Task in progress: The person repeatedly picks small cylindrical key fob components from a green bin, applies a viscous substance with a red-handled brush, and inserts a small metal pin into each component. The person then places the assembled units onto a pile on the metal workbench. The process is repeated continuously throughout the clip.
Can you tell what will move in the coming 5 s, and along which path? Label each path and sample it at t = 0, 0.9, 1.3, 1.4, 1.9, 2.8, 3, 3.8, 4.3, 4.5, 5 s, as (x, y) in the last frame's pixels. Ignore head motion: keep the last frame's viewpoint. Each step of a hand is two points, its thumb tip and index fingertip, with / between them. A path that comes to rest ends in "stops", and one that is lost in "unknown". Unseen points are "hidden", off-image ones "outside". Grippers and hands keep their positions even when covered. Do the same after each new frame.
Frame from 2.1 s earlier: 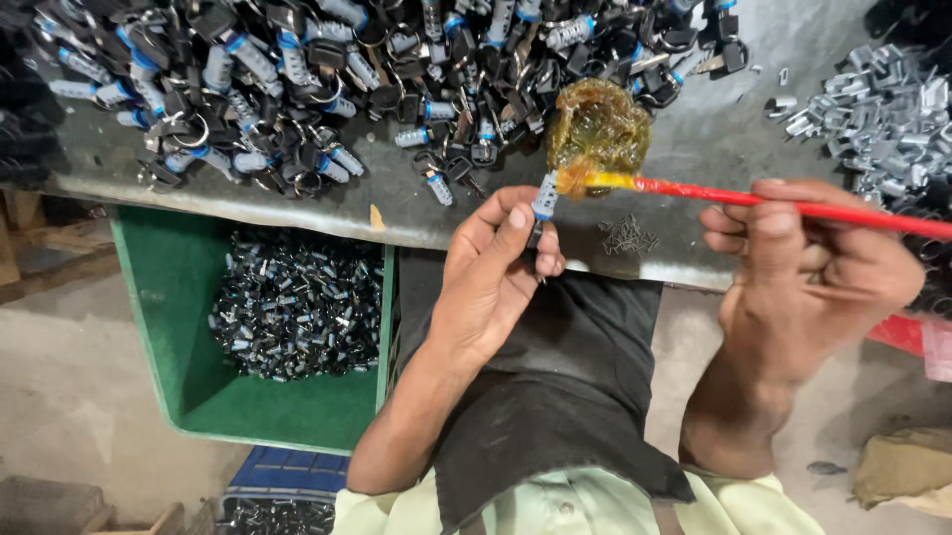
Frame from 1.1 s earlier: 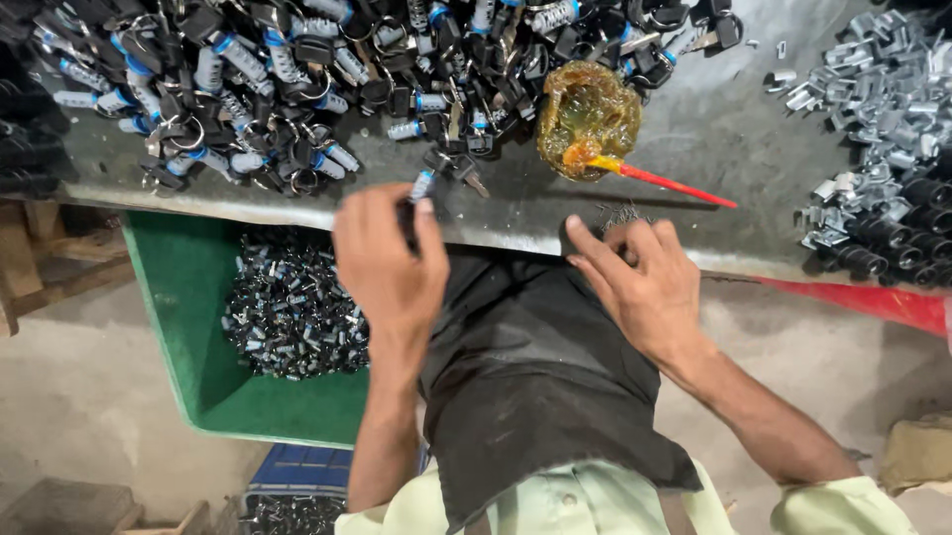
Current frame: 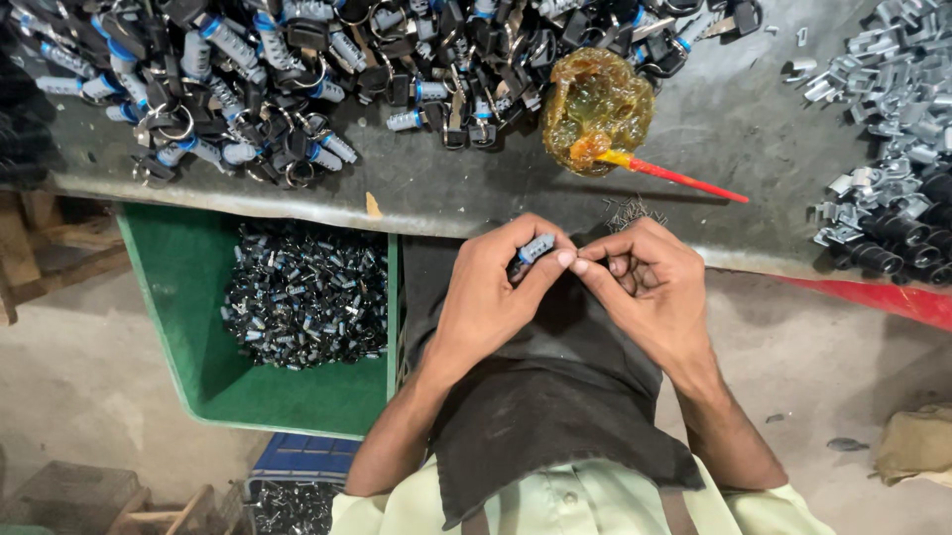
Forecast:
red-handled brush: (666, 175) (666, 175) (666, 175) (666, 175) (785, 193) (728, 112) (728, 112) (728, 112) (728, 112) (728, 112) (775, 109)
grey and blue lock cylinder with keys: (534, 250) (550, 264) (560, 282) (563, 300) (532, 234) hidden hidden hidden hidden hidden hidden
grey and blue lock cylinder with keys: (406, 120) (406, 120) (406, 120) (406, 120) (406, 120) (406, 120) (432, 150) (534, 266) (539, 277) (544, 280) (534, 282)
left hand: (563, 257)/(559, 248) (542, 274)/(553, 253) (550, 288)/(569, 276) (549, 298)/(572, 283) (513, 247)/(521, 226) (348, 297)/(345, 278) (414, 172)/(390, 138) (525, 279)/(537, 255) (530, 287)/(551, 268) (531, 289)/(555, 269) (516, 292)/(517, 261)
right hand: (579, 261)/(588, 254) (564, 283)/(578, 276) (579, 298)/(606, 269) (613, 307)/(633, 251) (773, 181)/(765, 182) (572, 263)/(561, 226) (579, 259)/(569, 238) (551, 288)/(562, 275) (563, 292)/(574, 278) (565, 294)/(578, 279) (805, 110)/(799, 95)

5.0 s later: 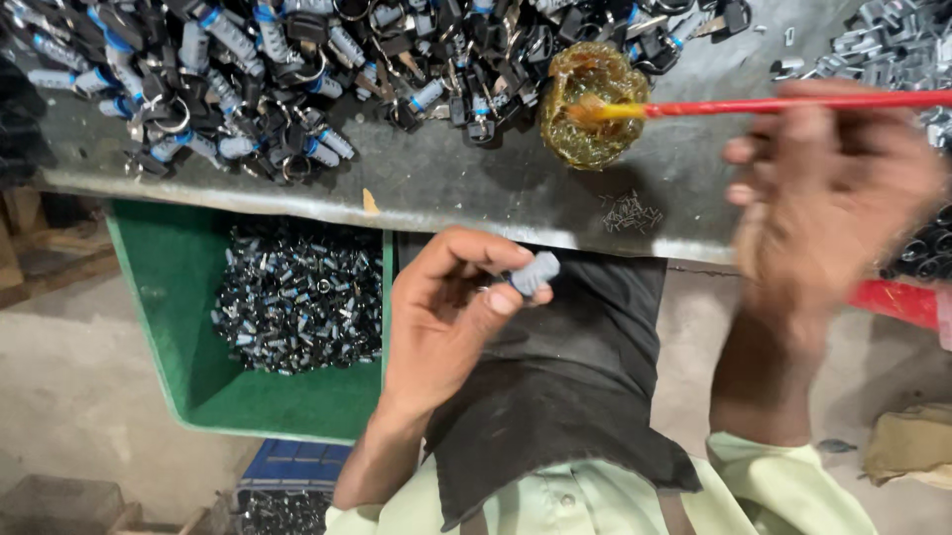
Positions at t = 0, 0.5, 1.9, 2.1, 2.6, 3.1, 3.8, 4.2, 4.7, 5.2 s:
red-handled brush: (766, 106) (771, 176) (755, 65) (755, 65) (755, 65) (755, 65) (751, 150) (679, 107) stops
grey and blue lock cylinder with keys: (534, 273) (551, 184) hidden hidden hidden hidden hidden hidden hidden hidden
grey and blue lock cylinder with keys: (425, 97) (425, 97) (431, 252) (480, 262) (541, 276) (553, 295) (540, 151) (483, 250) hidden hidden
grey and blue lock cylinder with keys: (480, 108) (480, 108) (480, 108) (480, 108) (480, 108) (480, 108) (480, 108) (480, 108) (480, 108) (475, 139)
left hand: (515, 286)/(515, 256) (521, 203)/(542, 192) (435, 258)/(424, 242) (482, 279)/(487, 249) (531, 291)/(543, 265) (540, 298)/(561, 278) (508, 175)/(529, 163) (479, 255)/(497, 235) (453, 178)/(432, 150) (480, 157)/(461, 134)
right hand: (795, 105)/(789, 91) (849, 159)/(835, 158) (574, 264)/(584, 221) (580, 262)/(589, 219) (555, 292)/(569, 280) (576, 294)/(604, 257) (820, 136)/(808, 139) (695, 171)/(679, 172) (587, 258)/(590, 207) (618, 268)/(628, 263)

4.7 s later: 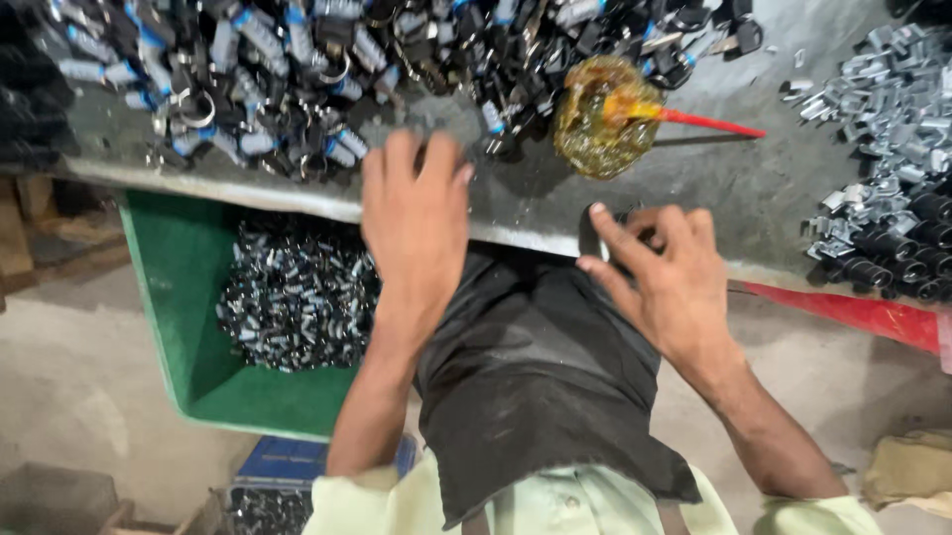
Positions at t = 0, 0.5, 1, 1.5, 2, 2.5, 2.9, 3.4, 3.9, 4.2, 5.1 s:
red-handled brush: (687, 120) (687, 120) (687, 120) (687, 120) (687, 120) (794, 185) (794, 154) (743, 87) stops
grey and blue lock cylinder with keys: (492, 119) (488, 145) (541, 272) (544, 276) (529, 283) (572, 199) (577, 209) hidden hidden hidden hidden
grey and blue lock cylinder with keys: hidden hidden hidden hidden hidden hidden hidden hidden hidden (306, 15) (521, 275)
left hand: (464, 182)/(445, 153) (492, 162)/(475, 139) (529, 287)/(537, 259) (531, 291)/(544, 268) (509, 296)/(520, 272) (546, 218)/(558, 205) (539, 229)/(561, 223) (355, 222)/(357, 194) (530, 54)/(522, 22) (340, 43)/(297, 16) (505, 266)/(544, 267)
right hand: (592, 265)/(597, 215) (623, 276)/(632, 272) (560, 284)/(572, 274) (565, 289)/(579, 280) (720, 177)/(680, 162) (823, 191)/(814, 183) (785, 152)/(759, 154) (605, 258)/(613, 211) (594, 277)/(602, 263) (621, 274)/(630, 274) (554, 301)/(569, 286)

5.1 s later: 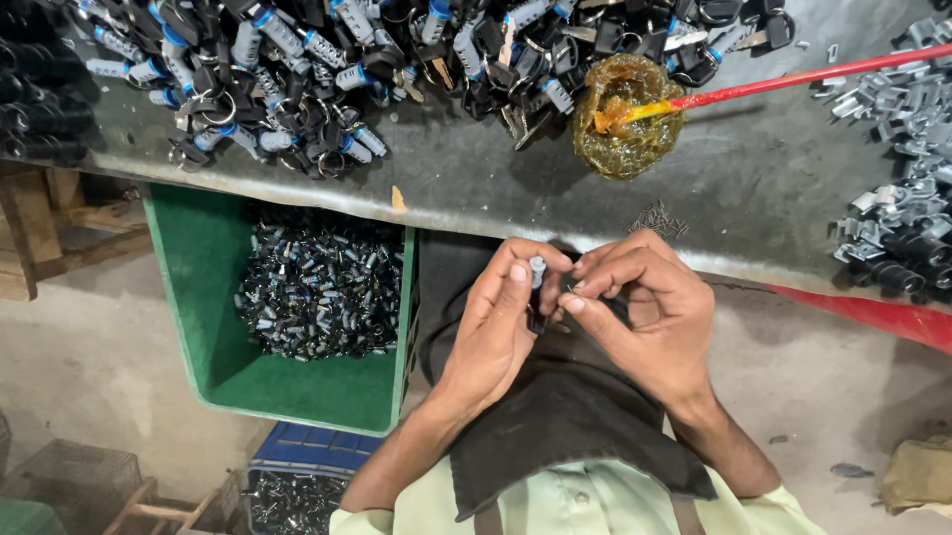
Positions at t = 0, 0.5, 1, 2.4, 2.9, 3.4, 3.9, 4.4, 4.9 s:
grey and blue lock cylinder with keys: (535, 273) (542, 277) (553, 284) (598, 292) (553, 276) (549, 278) (544, 270) (553, 265) hidden
left hand: (520, 265)/(559, 266) (535, 292)/(551, 264) (546, 295)/(566, 271) (584, 315)/(597, 309) (548, 293)/(554, 266) (549, 295)/(549, 269) (545, 285)/(542, 265) (546, 287)/(548, 263) (391, 310)/(384, 296)
right hand: (569, 300)/(584, 286) (561, 298)/(574, 284) (564, 326)/(593, 283) (557, 355)/(554, 338) (587, 356)/(582, 282) (591, 341)/(577, 279) (579, 317)/(567, 268) (574, 306)/(567, 253) (823, 223)/(766, 151)

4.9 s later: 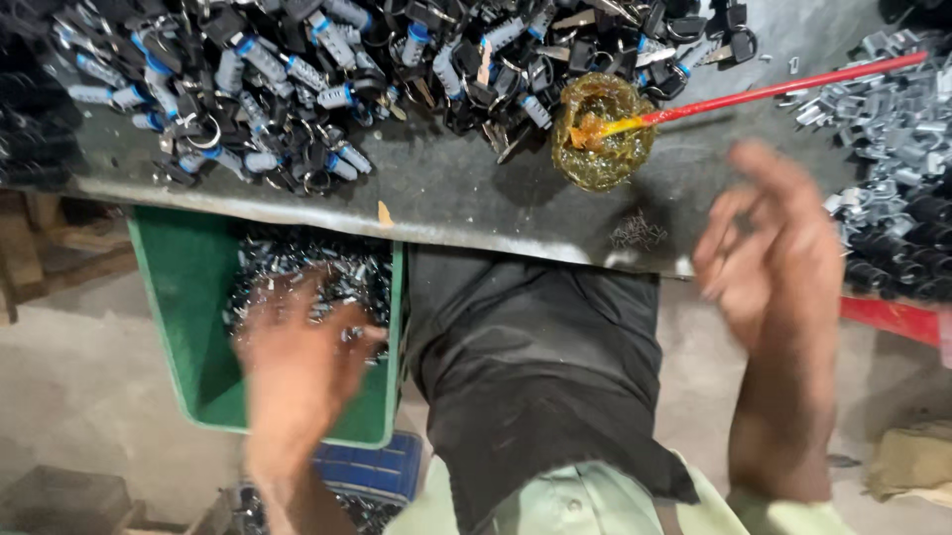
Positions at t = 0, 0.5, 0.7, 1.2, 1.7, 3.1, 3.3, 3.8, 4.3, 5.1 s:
red-handled brush: (753, 97) (850, 118) (819, 113) (750, 92) (774, 100) (775, 226) (676, 201) stops
grey and blue lock cylinder with keys: hidden hidden hidden hidden hidden hidden hidden (537, 33) (486, 165) (477, 188)
left hand: (382, 324)/(374, 310) (542, 219)/(516, 171) (556, 216)/(527, 166) (560, 216)/(533, 160) (563, 213)/(539, 160) (519, 119)/(529, 83) (540, 67)/(553, 48) (537, 83)/(546, 55) (438, 192)/(428, 175) (477, 203)/(468, 182)
right hand: (793, 228)/(738, 159) (912, 140)/(889, 143) (858, 123)/(836, 122) (782, 101)/(757, 98) (810, 108)/(781, 118) (779, 248)/(737, 235) (684, 299)/(653, 284) (635, 319)/(613, 305) (618, 317)/(600, 302) (605, 295)/(619, 253)

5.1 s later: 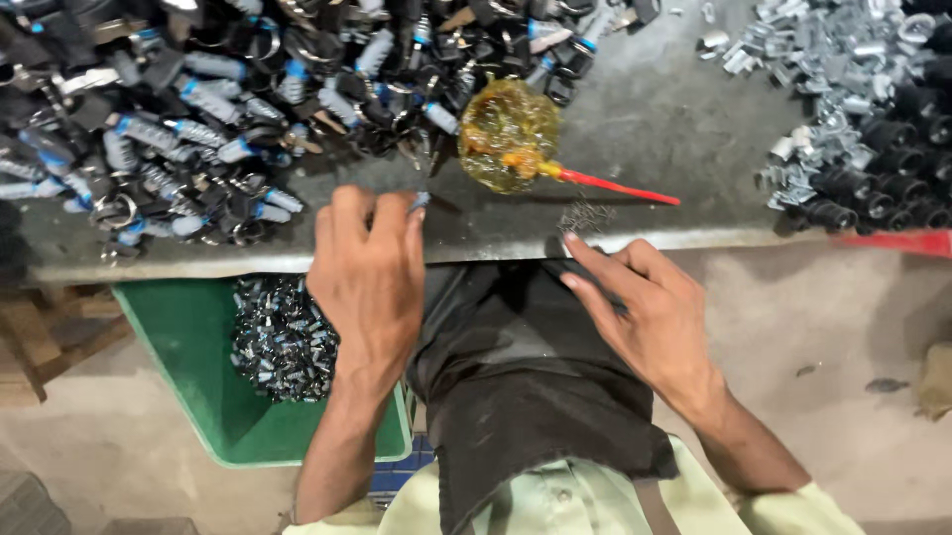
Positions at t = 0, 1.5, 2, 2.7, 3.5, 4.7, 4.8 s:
red-handled brush: (602, 183) (602, 183) (602, 183) (723, 187) (714, 248) (597, 169) (597, 169)
grey and blue lock cylinder with keys: (418, 201) (462, 290) (486, 310) (446, 293) (478, 234) hidden hidden
grey and blue lock cylinder with keys: (339, 107) (339, 107) (339, 107) (339, 107) (339, 107) (366, 76) (372, 92)
left hand: (422, 215)/(406, 197) (456, 299)/(474, 278) (469, 313)/(489, 294) (441, 291)/(447, 270) (462, 241)/(474, 213) (368, 109)/(336, 59) (366, 119)/(337, 66)
right hand: (570, 282)/(574, 238) (486, 299)/(501, 283) (499, 317)/(530, 282) (701, 177)/(699, 175) (758, 237)/(737, 244) (583, 257)/(587, 213) (576, 250)/(580, 206)

